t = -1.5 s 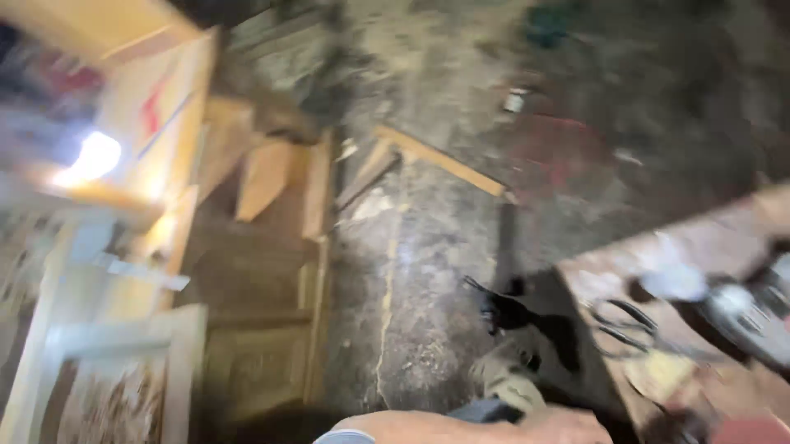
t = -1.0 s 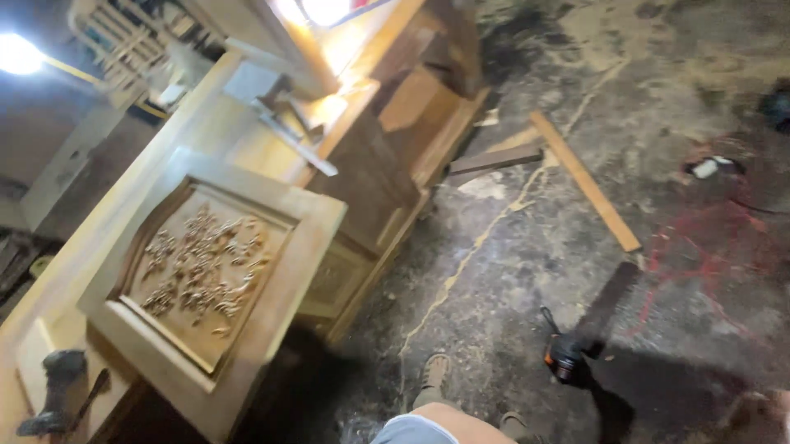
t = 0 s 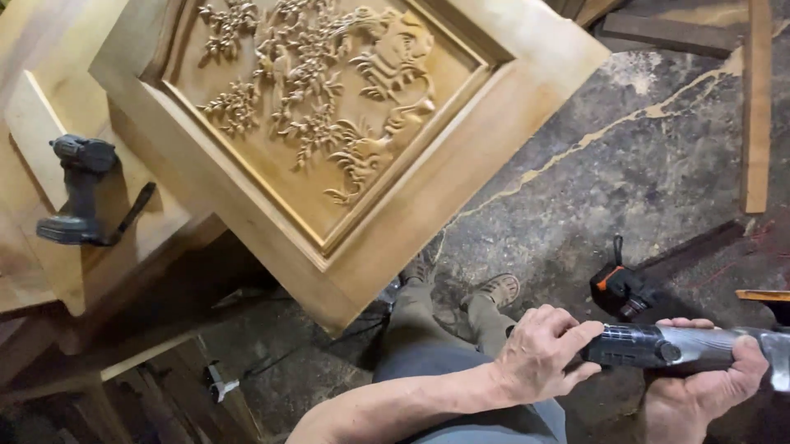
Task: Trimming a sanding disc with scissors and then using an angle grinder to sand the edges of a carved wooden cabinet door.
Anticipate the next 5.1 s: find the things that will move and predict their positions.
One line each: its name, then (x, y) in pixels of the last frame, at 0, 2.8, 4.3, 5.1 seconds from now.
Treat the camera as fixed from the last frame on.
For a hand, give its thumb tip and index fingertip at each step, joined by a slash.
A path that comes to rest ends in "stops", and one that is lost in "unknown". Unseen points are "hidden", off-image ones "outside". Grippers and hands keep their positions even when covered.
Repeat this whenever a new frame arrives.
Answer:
angle grinder with orange sanding pad: (697, 347) (620, 320) (702, 211) (568, 321)
carved wooden cabinet door: (333, 80) (318, 82) (341, 52) (316, 74)
left hand: (596, 366)/(597, 326) (355, 114)/(321, 68) (345, 60)/(310, 24) (354, 291)/(358, 231)
right hand: (746, 342)/(727, 336) (655, 304)/(631, 298) (721, 190)/(698, 194) (589, 300)/(567, 296)

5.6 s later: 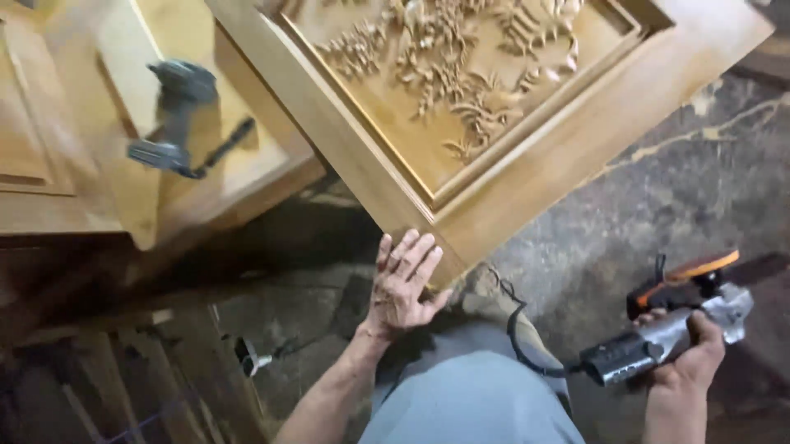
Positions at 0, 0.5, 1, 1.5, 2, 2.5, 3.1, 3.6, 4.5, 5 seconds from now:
angle grinder with orange sanding pad: (669, 333) (655, 356) (573, 401) (538, 416) (512, 433) (439, 376) (416, 359) (412, 363) (506, 365) (446, 378)
left hand: (449, 283)/(439, 247) (430, 251)/(430, 226) (466, 358)/(502, 334) (476, 373)/(500, 346) (452, 250)/(456, 237) (461, 180)/(490, 113) (461, 176)/(488, 117) (463, 177)/(489, 122) (399, 183)/(442, 192) (446, 155)/(463, 94)
right hand: (696, 310)/(671, 309) (681, 346)/(655, 338) (617, 420)/(597, 399) outside/(557, 425) (519, 412)/(518, 417) (451, 360)/(436, 351) (429, 337)/(412, 334) (422, 341)/(409, 339) (509, 361)/(477, 360) (455, 362)/(432, 358)

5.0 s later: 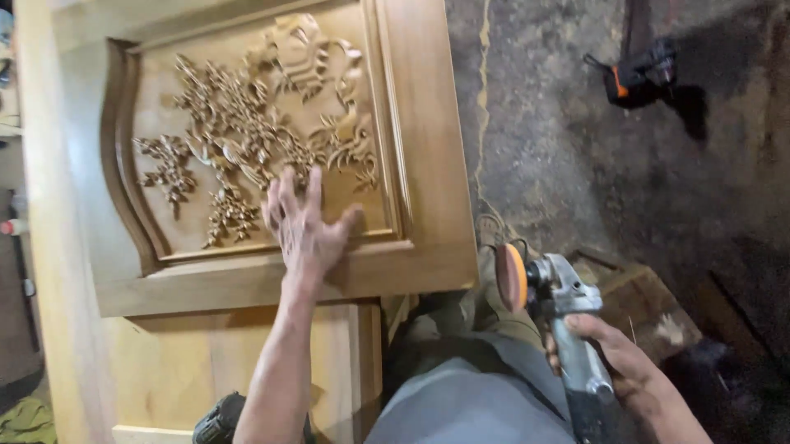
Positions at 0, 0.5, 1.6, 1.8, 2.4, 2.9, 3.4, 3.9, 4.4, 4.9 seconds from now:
angle grinder with orange sanding pad: (576, 339) (548, 347) (548, 337) (553, 339) (551, 336) (546, 320) (540, 282) (531, 212) (537, 250) (539, 269)
left hand: (367, 214)/(326, 168) (363, 198)/(311, 156) (366, 196)/(320, 154) stops
right hand: (565, 320)/(549, 339) (537, 321)/(525, 328) (533, 319)/(523, 333) (537, 316)/(526, 332) (534, 315)/(524, 329) (531, 299)/(521, 314) (523, 259)/(518, 271) (514, 191)/(507, 198) (523, 229)/(514, 252) (526, 252)/(518, 274)

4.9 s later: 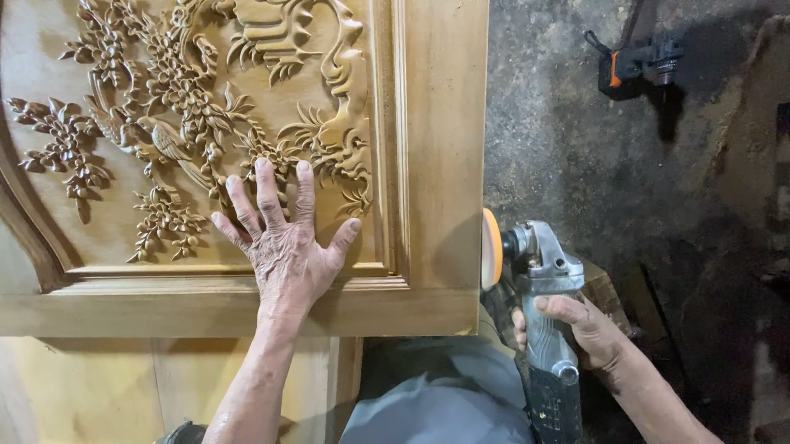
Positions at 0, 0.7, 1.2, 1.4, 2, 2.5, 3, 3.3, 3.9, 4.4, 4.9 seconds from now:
angle grinder with orange sanding pad: (548, 324) (546, 361) (543, 380) (543, 389) (538, 403) (531, 400) (526, 393) (525, 401) (528, 393) (527, 382) (530, 370)
left hand: (360, 223)/(303, 163) (358, 224)/(301, 164) (358, 224)/(301, 166) (359, 225)/(302, 166) (359, 225)/(303, 168) (355, 220)/(300, 173) (379, 240)/(313, 174) (379, 235)/(312, 174) stops
right hand: (536, 303)/(522, 322) (531, 338)/(512, 335) (530, 357)/(514, 372) (530, 368)/(507, 345) (527, 381)/(506, 364) (516, 379)/(503, 374) (516, 374)/(496, 360) (514, 382)/(515, 313) (518, 370)/(501, 361) (514, 361)/(505, 329) (518, 351)/(503, 328)

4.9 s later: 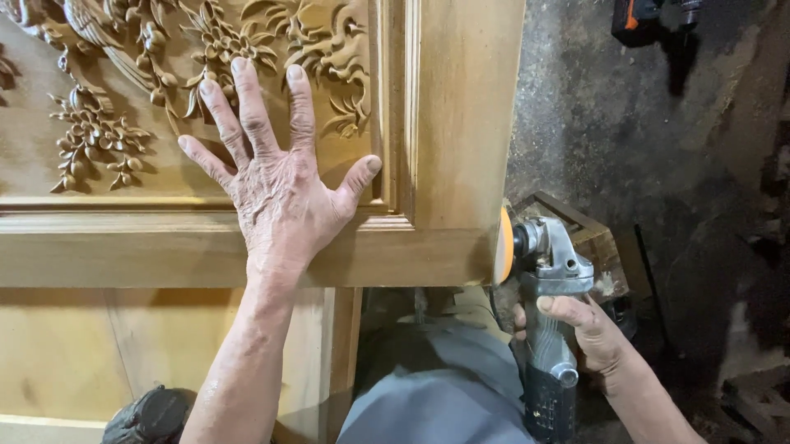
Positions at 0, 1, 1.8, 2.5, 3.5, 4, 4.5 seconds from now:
angle grinder with orange sanding pad: (551, 326) (559, 273) (573, 216) (577, 224) (559, 295) (551, 337) (543, 351)
right hand: (539, 305)/(518, 281) (546, 251)/(527, 254) (558, 189)/(529, 185) (563, 199)/(529, 187) (543, 274)/(524, 286) (537, 316)/(517, 287) (529, 330)/(512, 303)

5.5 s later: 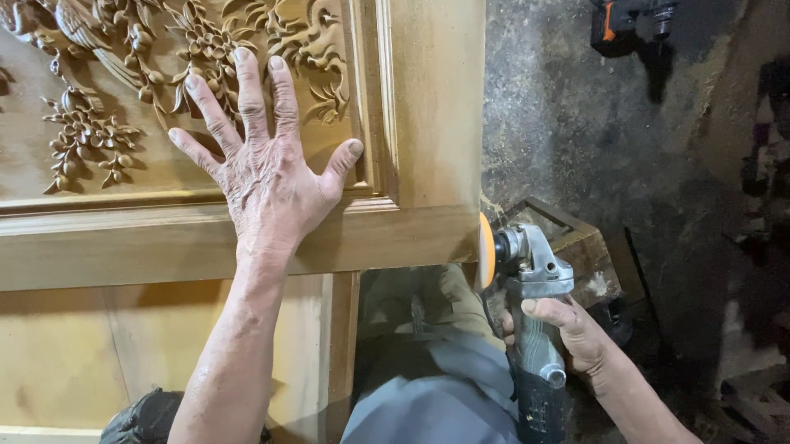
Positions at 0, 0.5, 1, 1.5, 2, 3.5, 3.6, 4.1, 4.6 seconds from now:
angle grinder with orange sanding pad: (538, 328) (558, 312) (605, 331) (554, 320) (545, 311) (537, 266) (538, 265) (545, 242) (547, 222)
left hand: (362, 144)/(275, 59) (361, 146)/(280, 61) (469, 317)/(467, 281) (370, 157)/(314, 95) (370, 153)/(325, 88) (354, 18)/outside (356, 18)/outside (360, 14)/outside (358, 5)/outside
right hand: (523, 307)/(535, 237) (549, 294)/(526, 292) (598, 309)/(589, 294) (539, 302)/(524, 292) (527, 290)/(511, 289) (520, 243)/(506, 245) (522, 241)/(503, 239) (523, 218)/(508, 239) (526, 198)/(511, 214)

